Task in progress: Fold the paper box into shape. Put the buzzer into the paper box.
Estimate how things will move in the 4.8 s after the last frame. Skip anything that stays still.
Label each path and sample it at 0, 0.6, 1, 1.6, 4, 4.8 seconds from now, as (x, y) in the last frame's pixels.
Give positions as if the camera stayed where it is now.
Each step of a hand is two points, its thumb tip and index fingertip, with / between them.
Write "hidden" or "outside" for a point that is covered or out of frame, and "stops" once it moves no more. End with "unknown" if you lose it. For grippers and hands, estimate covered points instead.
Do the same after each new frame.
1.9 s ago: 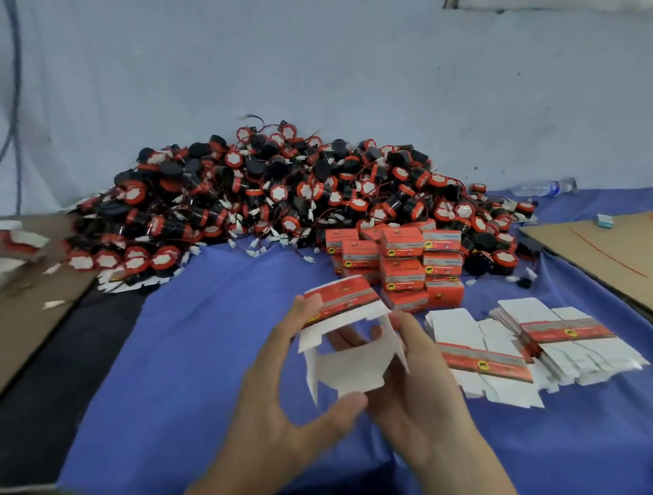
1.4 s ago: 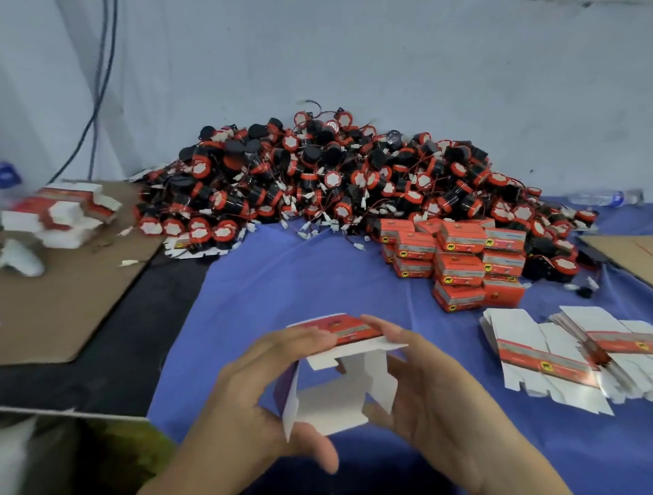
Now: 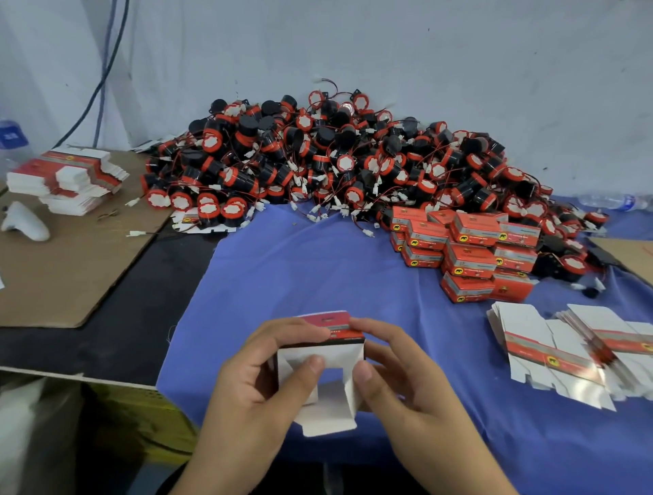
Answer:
red and white paper box: (321, 369) (323, 376) (347, 369) (360, 372) (331, 318) hidden
red and black buzzer: (354, 196) (354, 196) (354, 196) (354, 196) (354, 196) (353, 178)
left hand: (320, 362)/(331, 339) (321, 365)/(322, 335) (363, 393)/(361, 346) (371, 373)/(359, 347) (268, 293)/(281, 269) (356, 180)/(351, 162)
right hand: (356, 364)/(346, 325) (361, 415)/(346, 380) (358, 400)/(382, 350) (361, 410)/(396, 334) (396, 312)/(391, 276) (354, 195)/(361, 171)

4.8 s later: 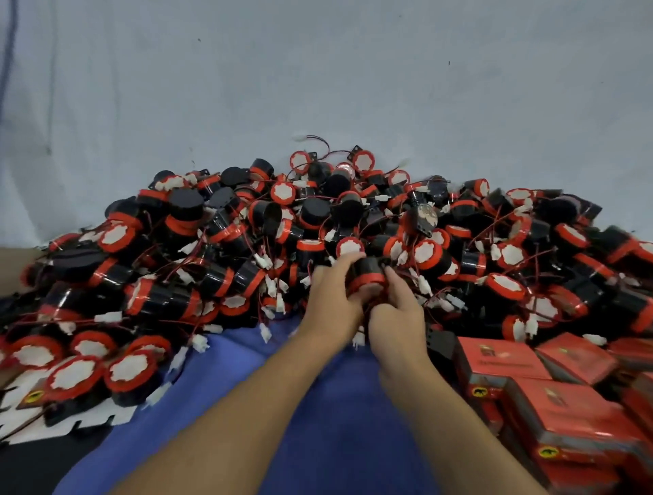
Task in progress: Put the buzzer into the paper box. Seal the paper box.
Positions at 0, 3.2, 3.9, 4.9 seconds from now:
red and black buzzer: (367, 278) outside hidden hidden

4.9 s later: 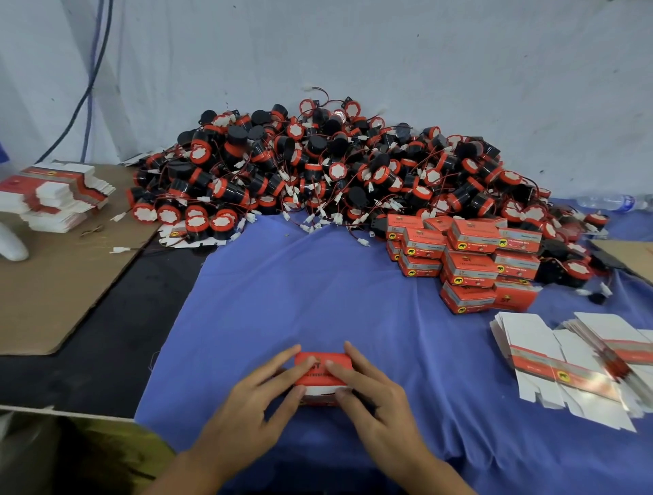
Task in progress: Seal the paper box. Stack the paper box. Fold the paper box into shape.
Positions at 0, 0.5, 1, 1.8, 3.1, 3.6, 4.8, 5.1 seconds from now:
red and white paper box: (322, 378) (321, 376) (322, 371) (411, 203) stops
red and white paper box: (561, 371) (561, 371) (561, 371) (561, 371) (523, 372) (529, 352) (354, 338) (338, 357)
left hand: (300, 388)/(312, 355) (297, 392)/(311, 367) (301, 387)/(319, 369) (396, 215)/(406, 195) (529, 359)/(517, 331) (531, 326)/(525, 311) (334, 387)/(353, 292) (313, 409)/(334, 301)
right hand: (340, 389)/(327, 361) (337, 392)/(324, 362) (336, 423)/(322, 378) (411, 227)/(424, 195) (539, 399)/(551, 349) (539, 367)/(569, 342) (415, 294)/(368, 288) (375, 348)/(345, 313)

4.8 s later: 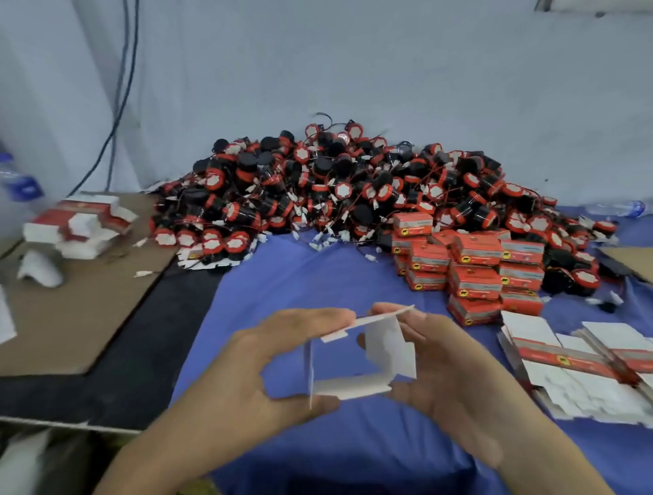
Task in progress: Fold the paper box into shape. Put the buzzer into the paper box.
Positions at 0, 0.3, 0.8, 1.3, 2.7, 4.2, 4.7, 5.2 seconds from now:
red and white paper box: (359, 353) (346, 371) (351, 383) (356, 383) (359, 363) (363, 361) hidden hidden
left hand: (338, 399)/(352, 313) (319, 419)/(335, 321) (341, 441)/(362, 336) (353, 411)/(348, 328) (349, 370)/(354, 341) (394, 398)/(360, 341) unknown
right hand: (408, 312)/(368, 307) (374, 363)/(348, 330) (383, 393)/(351, 347) (364, 399)/(360, 359) (370, 385)/(398, 348) (330, 425)/(362, 315) unknown

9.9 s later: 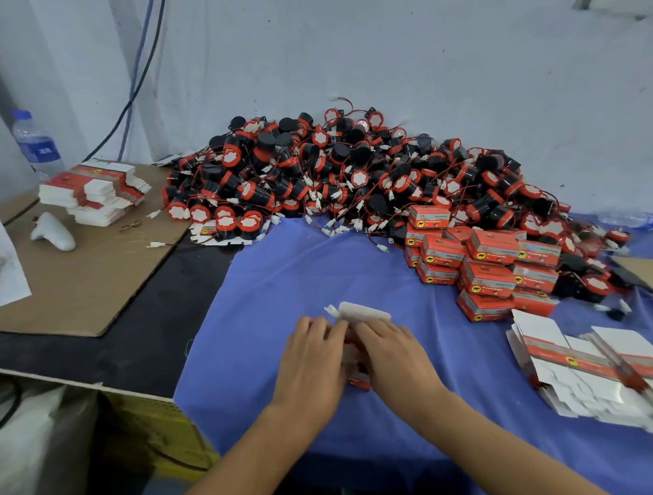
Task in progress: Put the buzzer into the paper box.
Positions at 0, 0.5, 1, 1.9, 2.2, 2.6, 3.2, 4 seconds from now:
left hand: (347, 349)/(353, 324) (341, 344)/(350, 311) (324, 332)/(331, 318) (325, 335)/(337, 304) (323, 337)/(350, 311) (326, 322)/(340, 313) (333, 334)/(343, 333) (325, 348)/(322, 324)
right hand: (357, 357)/(347, 338) (375, 384)/(368, 363) (370, 370)/(350, 335) (367, 360)/(347, 321) (365, 356)/(348, 313) (363, 354)/(349, 325) (353, 347)/(346, 336) (355, 349)/(376, 339)

